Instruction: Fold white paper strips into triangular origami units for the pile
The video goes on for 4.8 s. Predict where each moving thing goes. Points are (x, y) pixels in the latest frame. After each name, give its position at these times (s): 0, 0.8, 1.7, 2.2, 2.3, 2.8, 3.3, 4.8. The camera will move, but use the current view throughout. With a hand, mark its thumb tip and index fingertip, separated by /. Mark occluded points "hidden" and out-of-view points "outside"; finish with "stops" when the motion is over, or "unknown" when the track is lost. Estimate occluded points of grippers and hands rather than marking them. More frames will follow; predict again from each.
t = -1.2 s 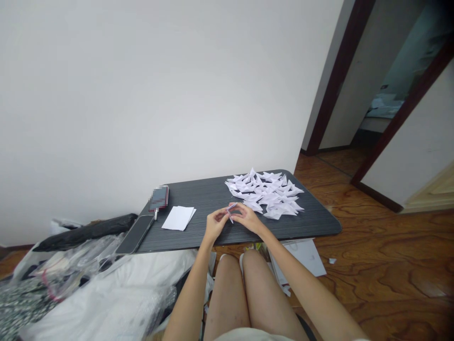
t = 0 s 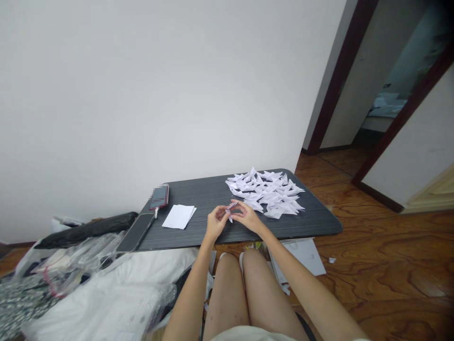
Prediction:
right hand: (232, 217)/(232, 201) (233, 217)/(232, 199) (233, 209)/(229, 206) (231, 211)/(227, 211) (232, 212)/(228, 211) (233, 212)/(229, 206) (232, 214)/(227, 203) (232, 210)/(228, 213)

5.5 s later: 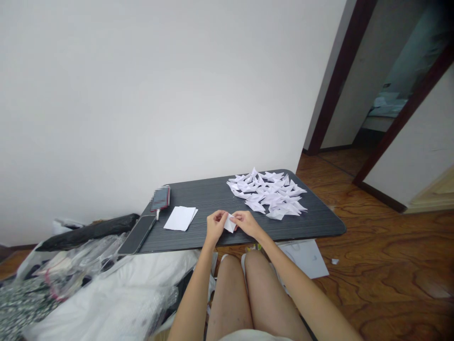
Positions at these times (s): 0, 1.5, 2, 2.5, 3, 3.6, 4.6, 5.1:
small white folded origami paper: (230, 224) (233, 214) (233, 215) (235, 216) (236, 219) (237, 218) stops
left hand: (227, 214)/(229, 216) (232, 216)/(234, 212) (231, 216)/(236, 214) (231, 217)/(235, 215) (234, 218)/(236, 216) (233, 217)/(233, 217) (234, 219)/(235, 214) (235, 219)/(238, 215)
right hand: (230, 219)/(229, 221) (236, 213)/(232, 209) (234, 219)/(232, 214) (236, 217)/(234, 213) (237, 217)/(236, 216) (238, 216)/(238, 217) (238, 216)/(237, 207) (241, 214)/(237, 214)

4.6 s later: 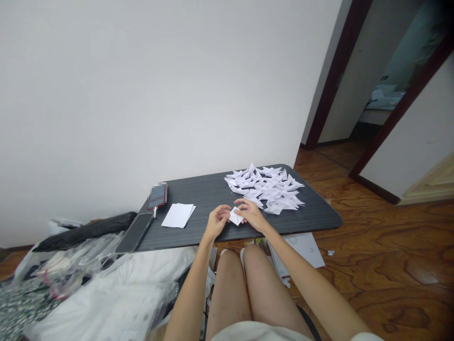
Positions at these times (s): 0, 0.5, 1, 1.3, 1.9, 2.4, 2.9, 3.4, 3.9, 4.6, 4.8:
left hand: (231, 215)/(233, 210) (232, 215)/(236, 211) (231, 214)/(235, 213) (233, 214)/(236, 214) (229, 216)/(233, 217) (233, 216)/(235, 215) (232, 215)/(234, 216) (235, 217)/(235, 217) (233, 214)/(235, 220) (236, 217)/(236, 208) (236, 218)/(236, 211)
right hand: (235, 212)/(235, 203) (238, 210)/(235, 210) (237, 217)/(236, 217) (237, 214)/(234, 217) (241, 217)/(235, 218) (240, 210)/(238, 214) (241, 208)/(242, 210) (237, 214)/(237, 214) (240, 209)/(235, 211) (234, 214)/(229, 200) (234, 213)/(229, 200)

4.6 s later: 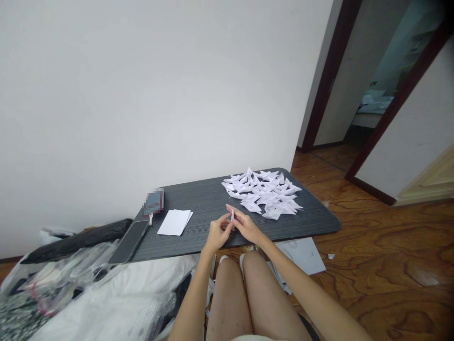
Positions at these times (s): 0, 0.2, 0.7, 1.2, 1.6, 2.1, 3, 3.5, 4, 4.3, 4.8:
left hand: (234, 224)/(234, 214) (234, 224)/(234, 217) (230, 223)/(229, 209) (229, 221)/(228, 216) (230, 220)/(229, 216) (228, 220)/(231, 220) (229, 220)/(228, 214) (232, 223)/(232, 219) (232, 219)/(231, 217) (226, 217)/(228, 226) (227, 218)/(229, 219)
right hand: (232, 220)/(227, 206) (232, 220)/(227, 206) (230, 221)/(228, 203) (232, 219)/(230, 213) (232, 218)/(230, 213) (232, 220)/(229, 219) (231, 221)/(231, 223) (232, 216)/(230, 212) (231, 217)/(229, 213) (227, 220)/(227, 215) (232, 216)/(229, 219)

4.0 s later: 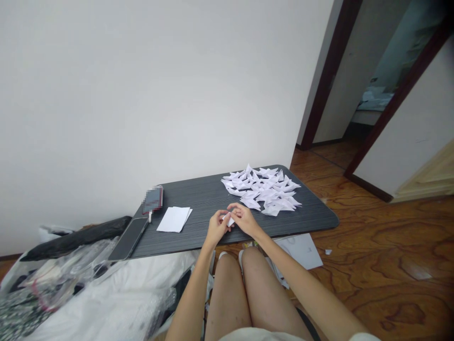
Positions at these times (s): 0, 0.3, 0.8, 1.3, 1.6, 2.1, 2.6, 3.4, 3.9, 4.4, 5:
left hand: (231, 216)/(230, 214) (226, 214)/(228, 222) (226, 215)/(228, 215) (226, 217)/(229, 217) (227, 218)/(230, 219) (225, 217)/(228, 219) (227, 218)/(229, 216) (224, 217)/(227, 217) (221, 214)/(223, 212) (235, 224)/(234, 217) (236, 225)/(235, 218)
right hand: (230, 214)/(228, 210) (227, 217)/(226, 211) (231, 213)/(229, 216) (230, 216)/(226, 217) (230, 217)/(225, 217) (232, 215)/(227, 218) (230, 219)/(224, 219) (231, 217)/(225, 219) (236, 210)/(233, 213) (237, 209)/(234, 211) (239, 220)/(234, 220)

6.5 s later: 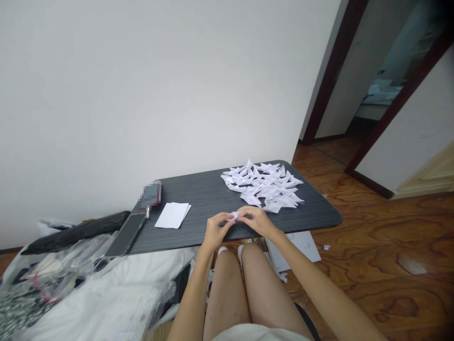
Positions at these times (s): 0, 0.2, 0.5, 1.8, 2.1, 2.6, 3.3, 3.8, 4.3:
left hand: (235, 222)/(236, 219) (234, 222)/(236, 219) (233, 221)/(231, 218) (233, 219)/(230, 210) (235, 218)/(234, 214) (235, 219)/(235, 216) (226, 214)/(227, 205) (233, 218)/(232, 206) (228, 215)/(230, 207)
right hand: (238, 218)/(237, 220) (238, 218)/(239, 219) (237, 218)/(238, 215) (239, 217)/(240, 213) (238, 218)/(241, 214) (237, 217)/(238, 213) (238, 213)/(237, 213) (243, 205)/(238, 211) (239, 213)/(238, 216)

